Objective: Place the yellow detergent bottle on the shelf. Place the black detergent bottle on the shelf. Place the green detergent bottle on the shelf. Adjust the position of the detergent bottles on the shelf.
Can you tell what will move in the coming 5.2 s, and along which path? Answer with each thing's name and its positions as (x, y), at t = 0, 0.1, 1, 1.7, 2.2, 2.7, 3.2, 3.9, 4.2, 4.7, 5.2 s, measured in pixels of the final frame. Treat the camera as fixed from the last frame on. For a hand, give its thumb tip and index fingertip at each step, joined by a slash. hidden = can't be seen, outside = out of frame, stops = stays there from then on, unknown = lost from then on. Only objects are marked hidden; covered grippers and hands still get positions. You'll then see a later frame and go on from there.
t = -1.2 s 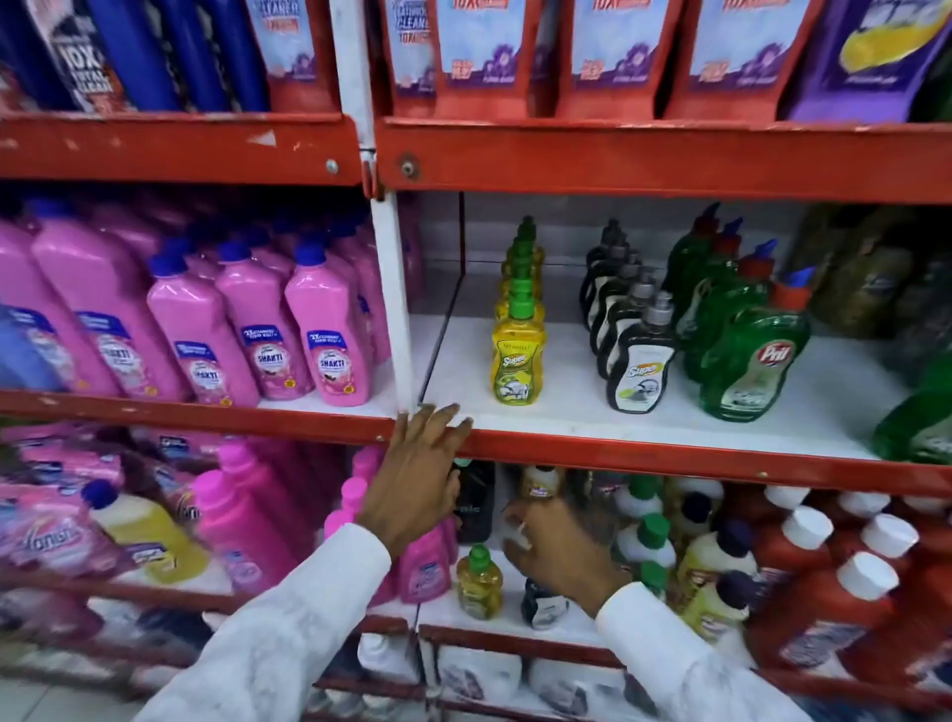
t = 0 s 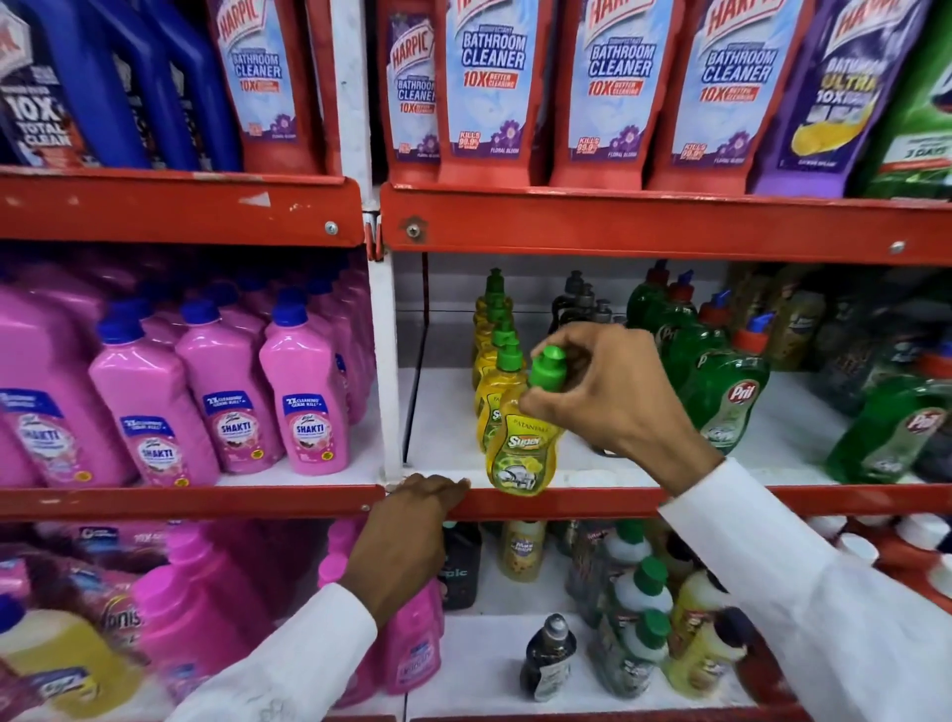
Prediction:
black detergent bottle with grey cap: (549, 661) (549, 661) (549, 661) (594, 585) (659, 421) (646, 436) stops
green Pril detergent bottle: (894, 424) (894, 424) (894, 424) (894, 424) (894, 424) (894, 424) (894, 424) (768, 412) (758, 414) (753, 417) (746, 419)
left hand: (424, 535)/(464, 479) (428, 533)/(467, 474) (519, 543)/(515, 480) (530, 542)/(521, 483) (521, 550)/(522, 482) (631, 532)/(631, 490) (712, 553)/(713, 488) (710, 543)/(707, 481) (717, 540)/(699, 488) (763, 461)/(727, 427) (749, 462)/(723, 432)
right hand: (524, 400)/(535, 368) (514, 394)/(528, 366) (588, 556)/(579, 546) (607, 580)/(602, 552) (660, 386)/(666, 361) (652, 407)/(660, 360) (844, 448)/(927, 433) (735, 430)/(784, 410) (724, 427)/(771, 417) (773, 463)/(763, 433) (772, 466)/(765, 437)

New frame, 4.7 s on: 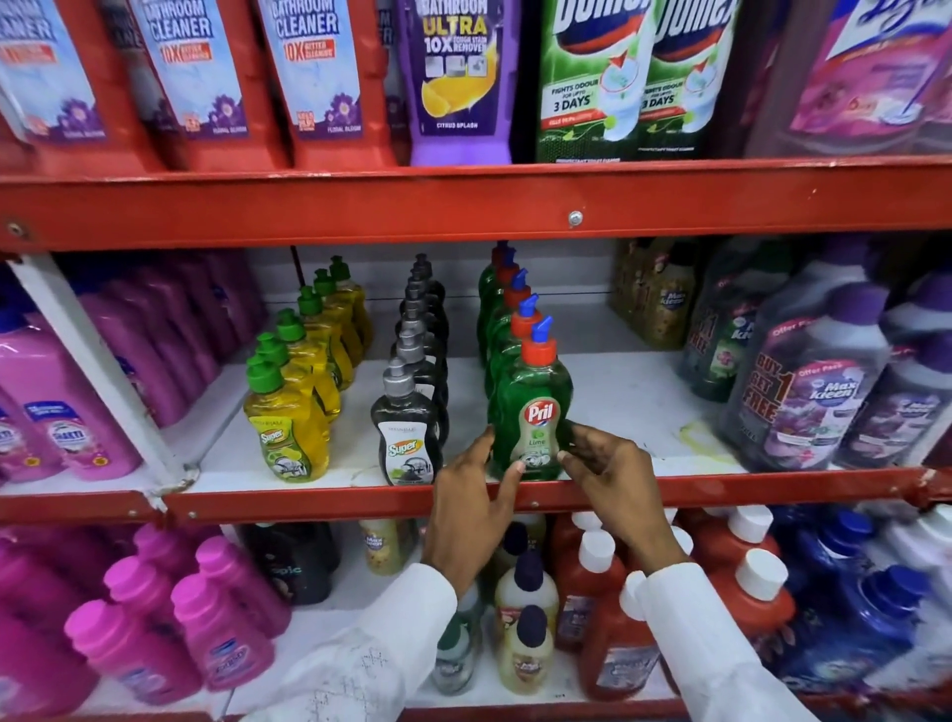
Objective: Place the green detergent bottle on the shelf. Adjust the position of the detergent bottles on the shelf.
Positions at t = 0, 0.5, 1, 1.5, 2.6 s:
left hand: (524, 458)/(500, 421) (516, 459)/(499, 427) (380, 465)/(365, 444) (395, 478)/(389, 440) (261, 468)/(264, 445)
right hand: (561, 458)/(559, 425) (558, 461)/(560, 429) (485, 470)/(489, 444) (434, 464)/(433, 433) (311, 460)/(312, 440)

